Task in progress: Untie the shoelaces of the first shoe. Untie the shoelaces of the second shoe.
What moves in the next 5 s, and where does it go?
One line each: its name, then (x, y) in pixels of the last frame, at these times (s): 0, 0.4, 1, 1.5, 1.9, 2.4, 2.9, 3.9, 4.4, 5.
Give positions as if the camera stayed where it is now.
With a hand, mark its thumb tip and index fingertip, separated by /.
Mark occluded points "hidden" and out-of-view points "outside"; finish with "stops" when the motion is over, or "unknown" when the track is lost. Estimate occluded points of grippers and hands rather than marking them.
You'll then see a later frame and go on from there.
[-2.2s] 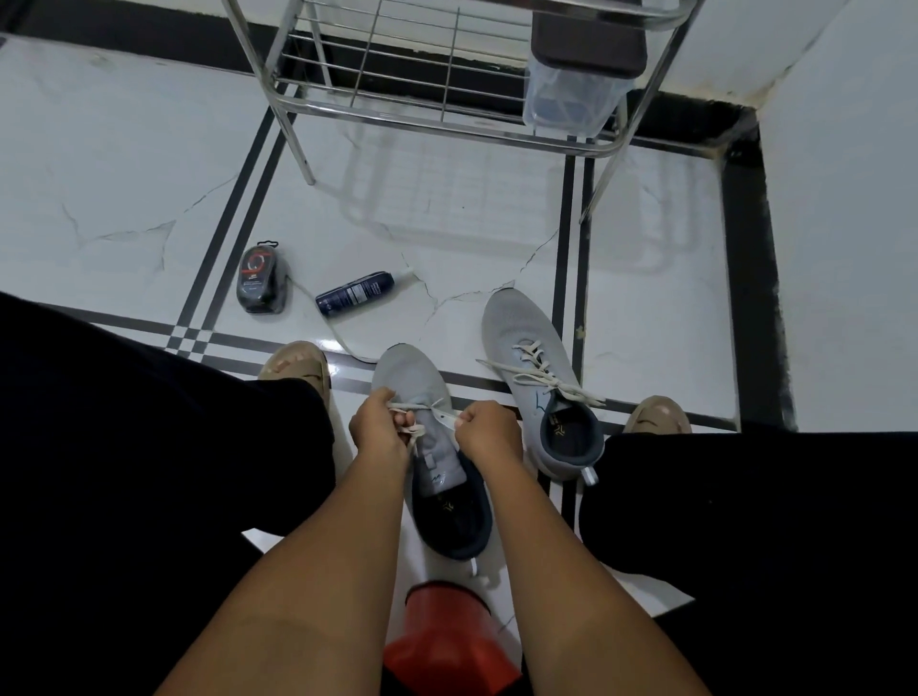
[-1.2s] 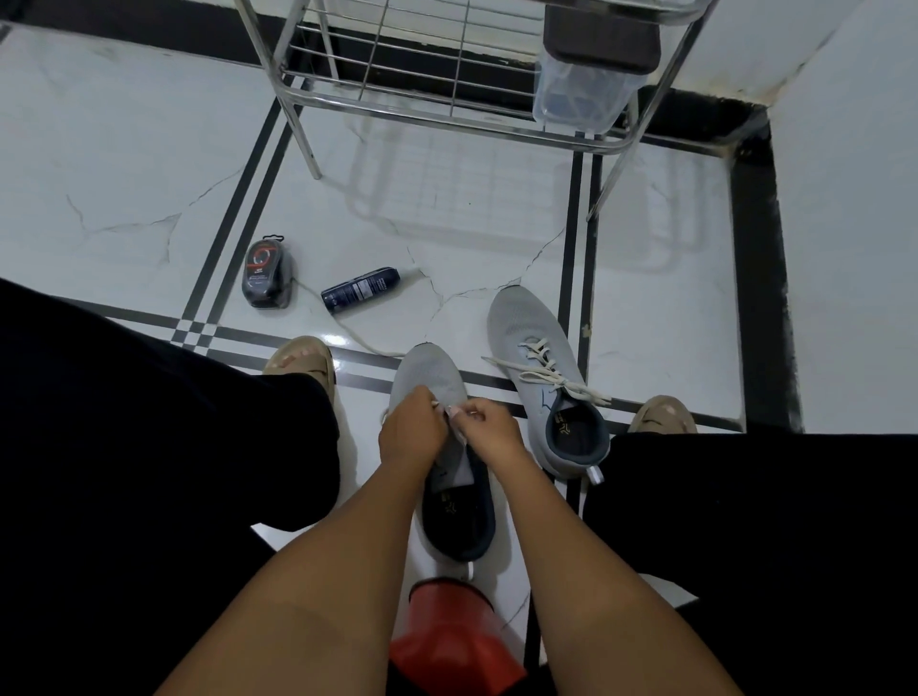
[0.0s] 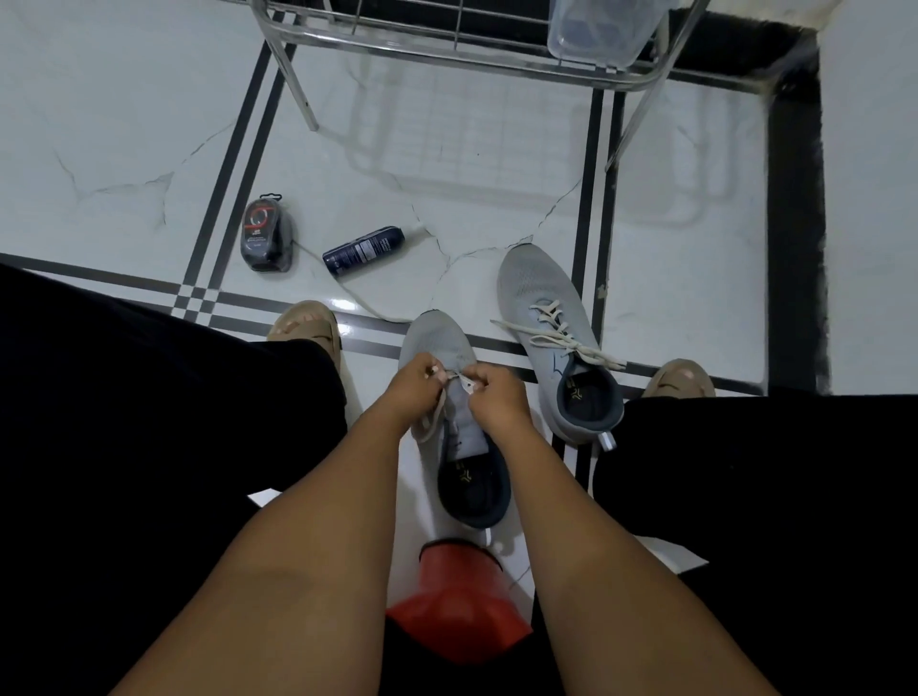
grey sneaker: (459, 422) (464, 390) (464, 378) (470, 389) (468, 390) (470, 399) (463, 406) (462, 408) (461, 399) (461, 399)
white shoelace: (449, 377) (419, 350) (415, 330) (435, 307) (463, 322) (466, 333) (476, 322) (484, 336) (573, 201) (623, 211)
left hand: (443, 372)/(443, 379) (394, 305)/(366, 289) (444, 348)/(431, 360) (453, 351)/(447, 355) (455, 350)/(451, 363) (447, 363)/(449, 375) (444, 370)/(448, 382) (434, 371)/(432, 379) (573, 256)/(552, 260) (630, 257)/(615, 267)
right hand: (470, 384)/(464, 369) (509, 363)/(493, 343) (469, 329)/(465, 333) (527, 282)/(515, 288) (468, 345)/(475, 354) (525, 304)/(513, 299) (474, 372)/(481, 372) (478, 333)/(463, 336) (603, 160)/(590, 193) (647, 149)/(647, 201)

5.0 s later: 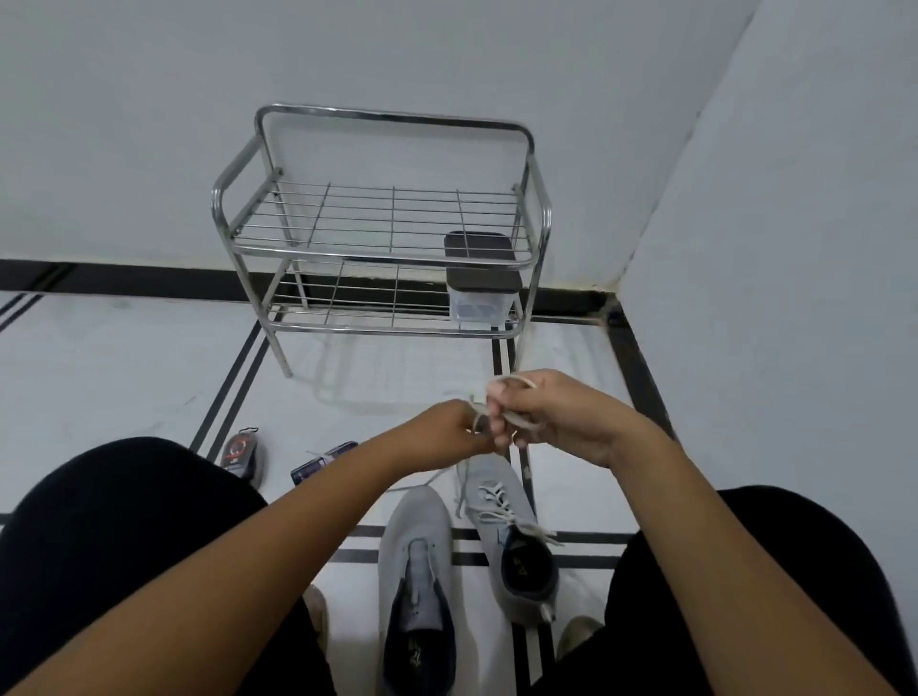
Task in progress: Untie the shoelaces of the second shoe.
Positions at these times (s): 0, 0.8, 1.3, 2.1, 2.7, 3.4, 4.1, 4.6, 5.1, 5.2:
grey sneaker: (508, 534) (508, 534) (508, 534) (508, 534) (508, 534) (499, 532) (463, 579) stops
white shoelace: (489, 416) (489, 355) (518, 393) (449, 441) (560, 445) (594, 488) (605, 518) stops
white shoelace: (502, 514) (502, 514) (502, 514) (502, 514) (502, 514) (502, 514) (502, 514) (460, 563) (469, 557) (467, 558)
left hand: (504, 440)/(499, 448) (384, 345)/(389, 351) (490, 378)/(539, 413) (471, 385)/(470, 391) (543, 460)/(541, 467) (486, 572)/(479, 570) (444, 620)/(440, 609) (448, 583)/(442, 577) (465, 585)/(449, 573) (463, 580)/(455, 574)
right hand: (488, 387)/(492, 411) (522, 331)/(524, 351) (527, 328)/(532, 354) (411, 434)/(413, 429) (594, 395)/(579, 411) (569, 511)/(573, 513) (486, 548)/(513, 559) (492, 595)/(493, 600) (528, 521)/(531, 526) (499, 587)/(497, 589)

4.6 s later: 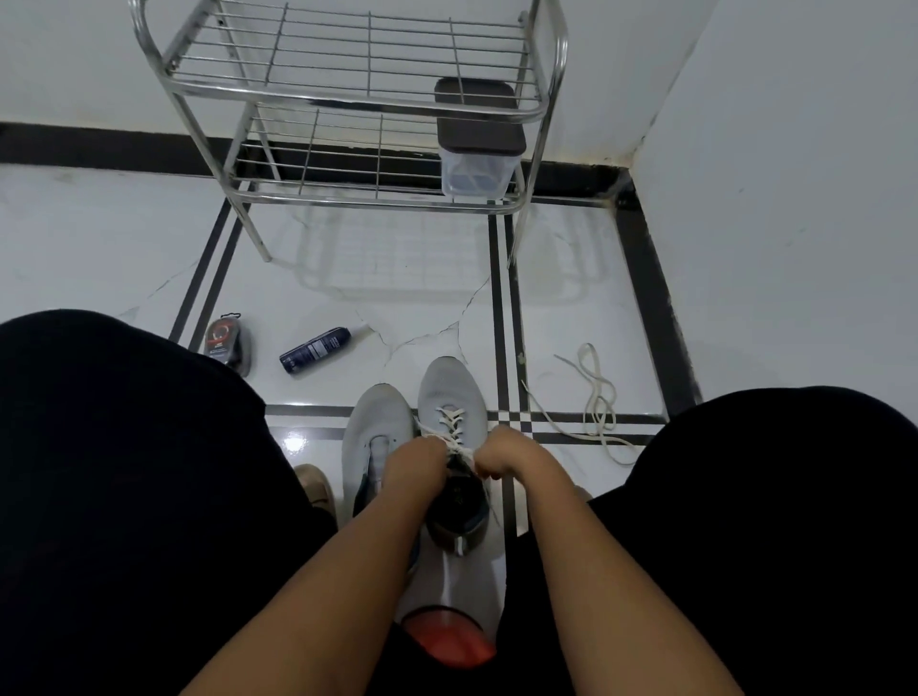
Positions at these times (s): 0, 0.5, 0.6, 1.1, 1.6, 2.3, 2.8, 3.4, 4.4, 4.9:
grey sneaker: (455, 455) (457, 457) (457, 456) (456, 458) (454, 455) (454, 448) (450, 444) (449, 436) (455, 436) (457, 438)
white shoelace: (453, 438) (462, 430) (460, 431) (459, 429) (462, 428) (453, 420) (451, 414) (455, 402) (451, 410) (466, 409)
left hand: (442, 456)/(436, 450) (458, 457)/(442, 447) (456, 453)/(448, 447) (441, 447)/(434, 449) (444, 442)/(432, 440) (452, 454)/(435, 443) (421, 444)/(410, 432) (458, 417)/(435, 435) (405, 400)/(368, 400) (423, 434)/(418, 441)
right hand: (484, 465)/(485, 469) (522, 399)/(524, 404) (491, 458)/(489, 460) (462, 460)/(463, 461) (461, 449)/(462, 451) (462, 460)/(474, 462) (481, 457)/(478, 463) (480, 446)/(475, 453) (483, 447)/(481, 441) (525, 397)/(502, 414)

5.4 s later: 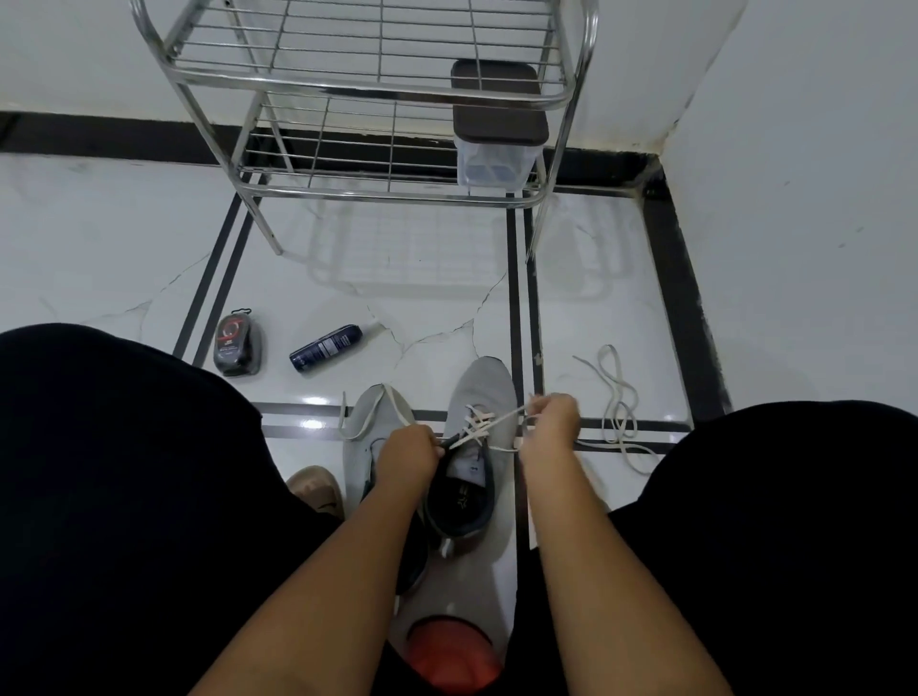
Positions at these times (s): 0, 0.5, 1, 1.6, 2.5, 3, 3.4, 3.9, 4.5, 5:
white shoelace: (480, 425) (477, 430) (471, 421) (460, 424) (449, 417) (464, 424) (450, 436) (455, 431) stops
left hand: (437, 446)/(431, 447) (433, 455)/(423, 459) (464, 447)/(470, 433) (444, 419)/(444, 421) (459, 438)/(456, 432) (464, 436)/(455, 429) (398, 380)/(365, 386) (437, 445)/(435, 447) stops
right hand: (539, 400)/(524, 398) (533, 378)/(527, 395) (494, 467)/(495, 467) (490, 454)/(482, 460) (482, 458)/(478, 465) (488, 460)/(483, 461) (492, 468)/(492, 468) (466, 455)/(467, 428) (454, 455)/(456, 447) (470, 437)/(474, 443)

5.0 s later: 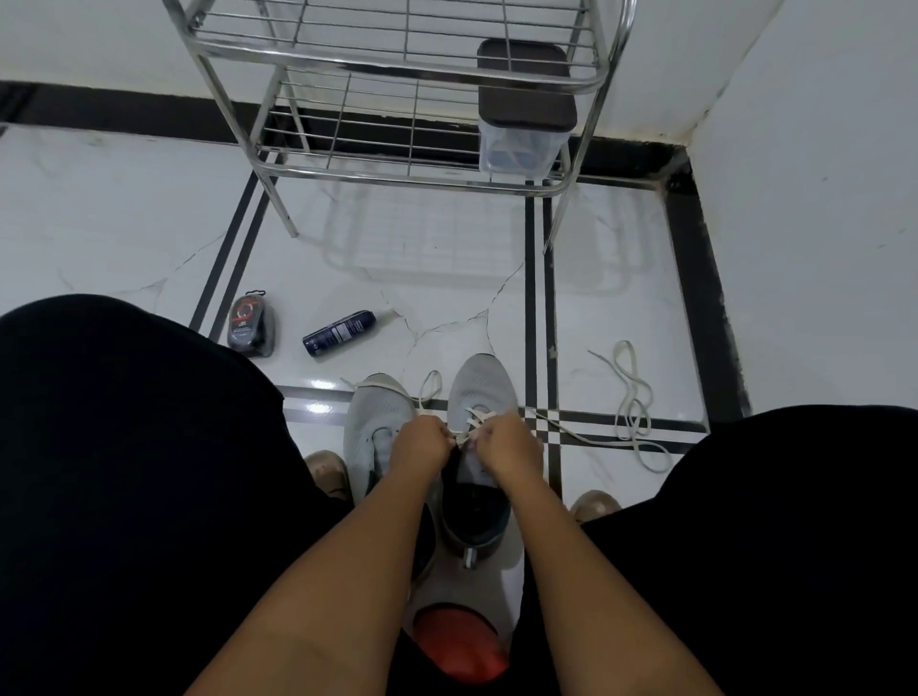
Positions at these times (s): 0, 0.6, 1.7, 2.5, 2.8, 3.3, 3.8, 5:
grey sneaker: (476, 456) (475, 459) (471, 471) (473, 467) (476, 471) stops
white shoelace: (472, 423) (477, 421) (482, 442) (481, 433) (470, 434) (469, 437) (476, 432) (482, 440)
left hand: (447, 438)/(446, 441) (469, 441)/(478, 423) (465, 444)/(466, 427) (475, 437)/(468, 427) (432, 380)/(433, 389) (450, 437)/(443, 445) (442, 444)/(438, 446) (446, 448)/(442, 449)
right hand: (483, 429)/(486, 434) (504, 455)/(507, 457) (495, 458)/(498, 463) (501, 462)/(501, 461) (505, 465)/(504, 466) (508, 477)/(509, 475) (513, 411)/(510, 432) (551, 389)/(551, 394)

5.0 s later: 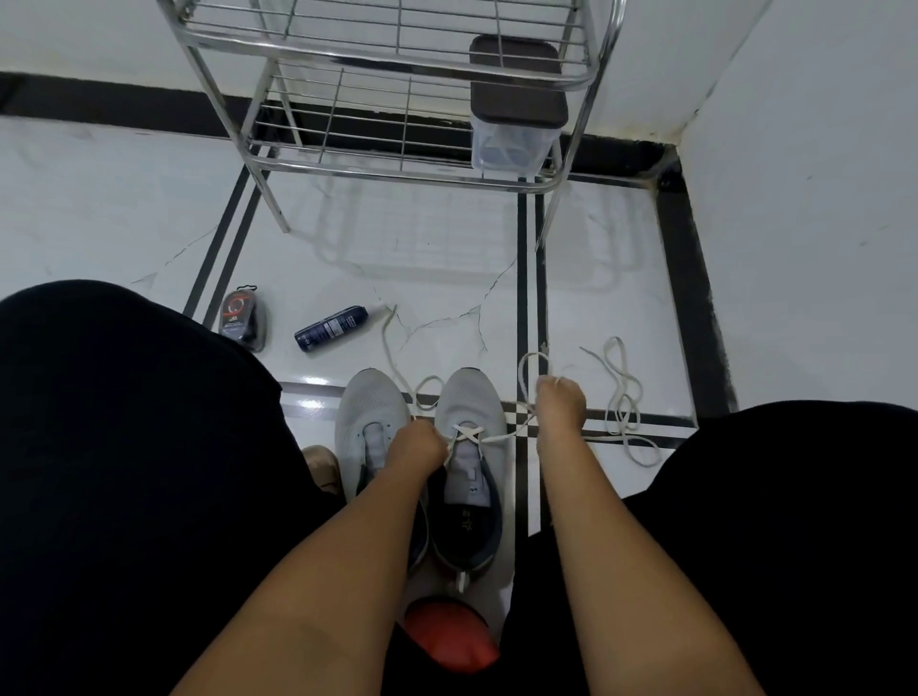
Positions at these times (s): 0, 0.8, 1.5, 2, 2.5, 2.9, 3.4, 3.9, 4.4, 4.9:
white shoelace: (473, 435) (464, 439) (469, 433) (450, 433) (434, 403) (443, 402) (474, 430) (488, 425) (495, 424) (487, 434)
left hand: (438, 443)/(435, 444) (471, 420)/(450, 436) (454, 423)/(444, 417) (433, 386)/(424, 388) (409, 362)/(360, 363) (439, 441)/(437, 446) (443, 442)/(437, 445) (445, 445)/(439, 448) (443, 448)/(437, 449) (455, 443)/(464, 429)
right hand: (543, 384)/(542, 389) (506, 460)/(515, 455) (489, 451)/(492, 447) (497, 455)/(500, 453) (496, 457)/(506, 458) (506, 461)/(512, 448) (542, 406)/(536, 423) (571, 386)/(564, 375) (550, 370)/(534, 366) (509, 417)/(518, 422)

